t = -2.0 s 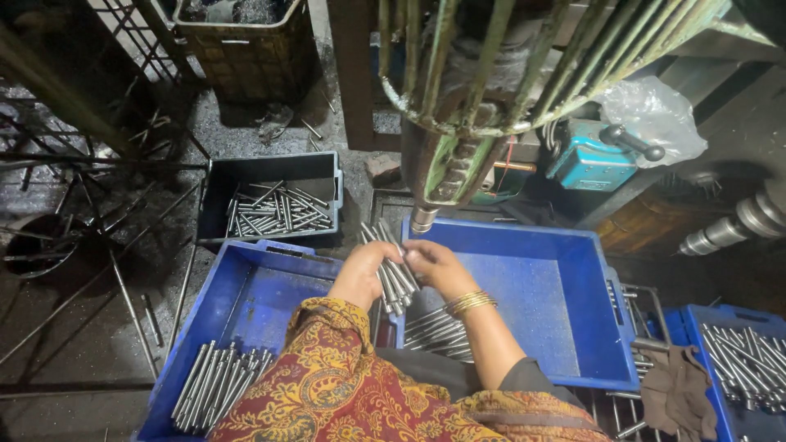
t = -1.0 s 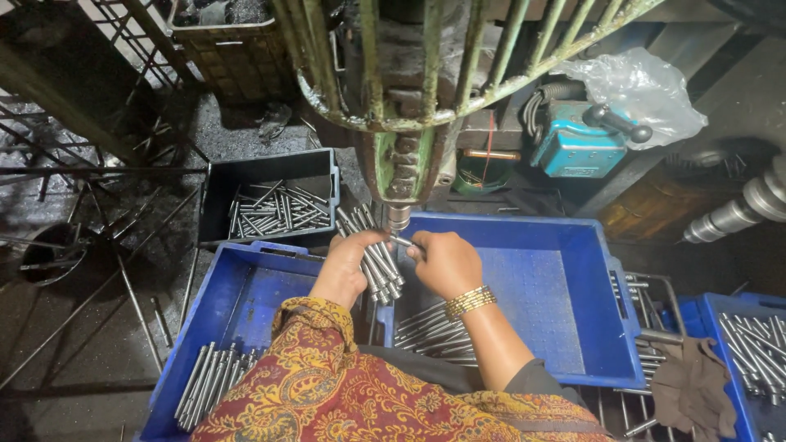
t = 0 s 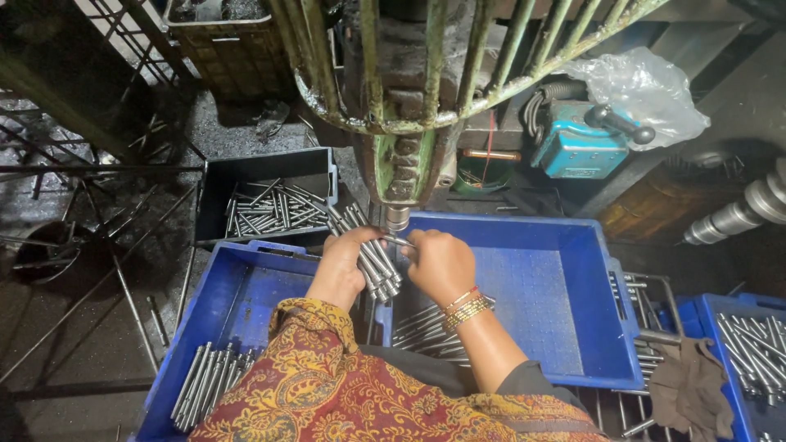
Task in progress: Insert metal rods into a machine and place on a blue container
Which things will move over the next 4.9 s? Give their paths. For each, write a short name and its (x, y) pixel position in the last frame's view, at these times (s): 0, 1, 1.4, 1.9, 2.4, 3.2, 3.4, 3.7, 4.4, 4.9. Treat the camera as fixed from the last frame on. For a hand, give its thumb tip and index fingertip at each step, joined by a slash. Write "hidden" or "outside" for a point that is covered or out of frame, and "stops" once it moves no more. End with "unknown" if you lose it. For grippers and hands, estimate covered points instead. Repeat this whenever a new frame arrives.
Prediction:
right hand: (408, 254)/(413, 249) (412, 250)/(417, 252) (431, 256)/(432, 262) (406, 255)/(407, 252) (410, 247)/(413, 261) (413, 249)/(417, 256) (413, 255)/(417, 260) (408, 251)/(409, 247) (408, 255)/(408, 246) (438, 273)/(442, 278)

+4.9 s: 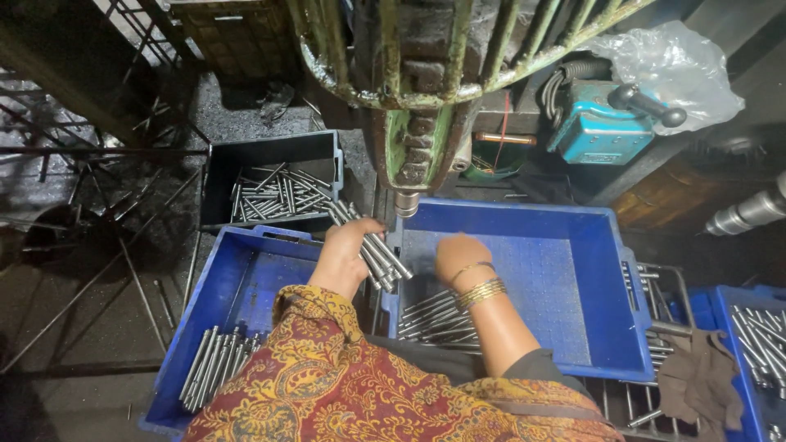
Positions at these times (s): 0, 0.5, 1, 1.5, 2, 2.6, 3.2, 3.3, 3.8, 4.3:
left hand: (382, 226)/(363, 228) (392, 230)/(381, 229) (393, 226)/(377, 224) (397, 220)/(381, 222) (396, 217)/(383, 216) (395, 221)/(380, 222) (397, 224)/(386, 222) (396, 225)/(385, 223) (397, 218)/(388, 214) (385, 218)/(370, 218)
right hand: (443, 260)/(447, 265) (404, 237)/(403, 226) (412, 239)/(413, 241) (421, 233)/(423, 246) (425, 239)/(424, 243) (415, 243)/(418, 238) (419, 245)/(423, 239) (420, 246)/(424, 240) (422, 242)/(429, 239) (417, 242)/(420, 238)

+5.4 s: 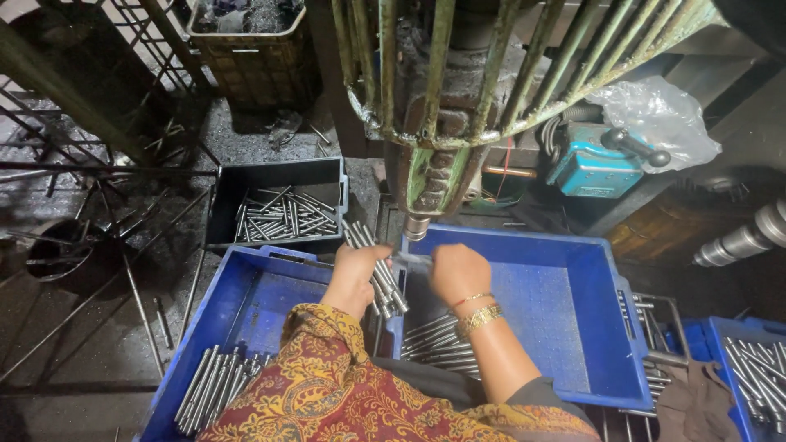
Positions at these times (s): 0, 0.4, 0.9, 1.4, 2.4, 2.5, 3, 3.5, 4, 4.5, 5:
left hand: (392, 249)/(377, 245) (405, 256)/(385, 254) (397, 252)/(386, 250) (400, 243)/(389, 244) (395, 245)/(380, 244) (393, 246)/(378, 246) (388, 238)/(374, 239) (395, 263)/(381, 252) (399, 253)/(391, 253) (396, 255)/(383, 253) (396, 254)/(384, 254)
right hand: (437, 265)/(437, 270) (416, 261)/(401, 255) (423, 266)/(423, 263) (426, 264)/(430, 263) (422, 266)/(425, 265) (425, 265)/(418, 258) (424, 260)/(424, 257) (436, 289)/(433, 292) (408, 267)/(407, 269) (419, 263)/(422, 279) (421, 266)/(422, 280)

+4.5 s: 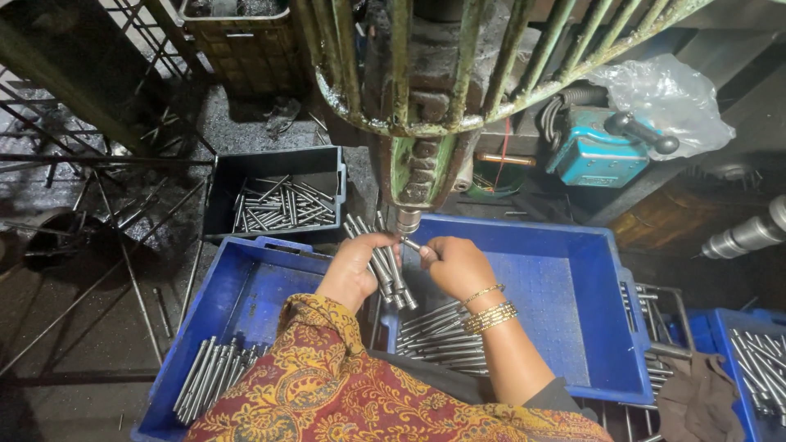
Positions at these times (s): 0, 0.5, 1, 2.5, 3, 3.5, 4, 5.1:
left hand: (398, 242)/(385, 240) (398, 242)/(386, 241) (404, 234)/(396, 233) (396, 236)/(389, 231) (395, 234)/(379, 237) (390, 229)/(377, 229) (391, 230)/(375, 231) (398, 235)/(397, 239)
right hand: (421, 250)/(424, 267) (422, 253)/(423, 267) (427, 250)/(430, 255) (419, 253)/(425, 249) (417, 257)/(424, 257) (418, 254)/(420, 246) (426, 253)/(425, 250) (416, 253)/(417, 253)

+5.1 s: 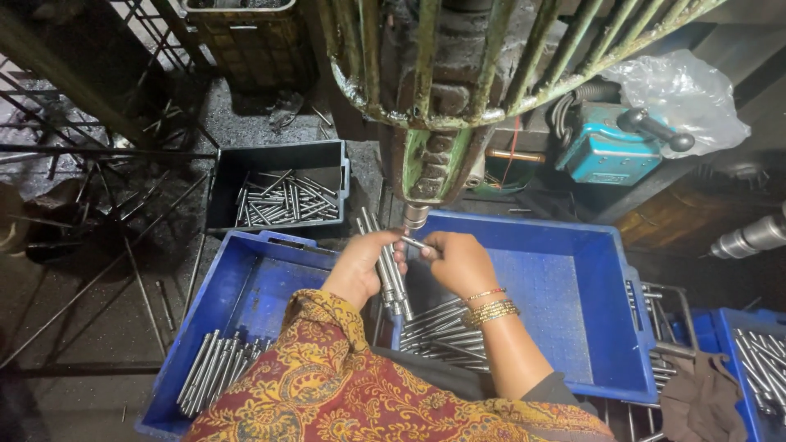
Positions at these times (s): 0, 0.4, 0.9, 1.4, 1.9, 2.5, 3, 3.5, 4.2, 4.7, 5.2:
steel rod: hidden hidden hidden hidden hidden hidden hidden hidden (411, 257) (420, 241) (418, 240)

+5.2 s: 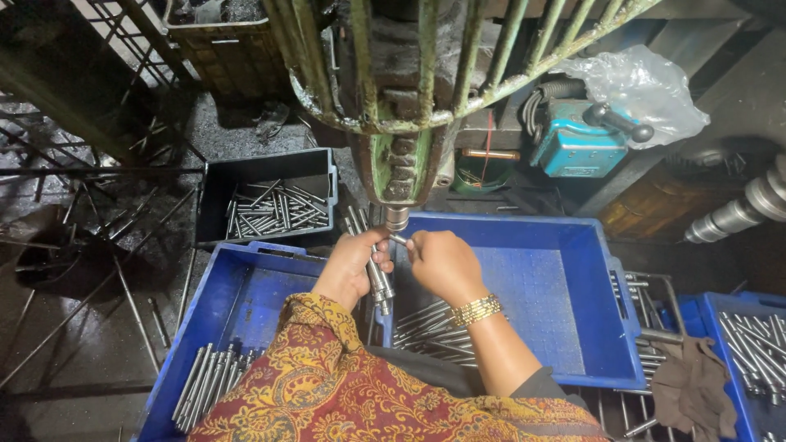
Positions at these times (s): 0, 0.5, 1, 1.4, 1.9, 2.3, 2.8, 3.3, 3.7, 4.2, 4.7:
left hand: (392, 230)/(385, 236) (393, 235)/(388, 239) (393, 232)/(386, 235) (391, 235)/(384, 240) (386, 232)/(383, 234) (386, 229)/(382, 232) (386, 238)/(384, 242) (377, 230)/(376, 235) (378, 231)/(377, 236) (379, 223)/(375, 229) (380, 242)/(377, 243)
right hand: (412, 247)/(418, 260) (419, 254)/(422, 265) (425, 248)/(425, 259) (418, 258)/(416, 256) (411, 249)/(413, 249) (415, 248)/(418, 249) (413, 253)/(415, 256) (412, 250)/(415, 246) (412, 250)/(418, 253) (416, 247)/(421, 248) (423, 271)/(426, 274)

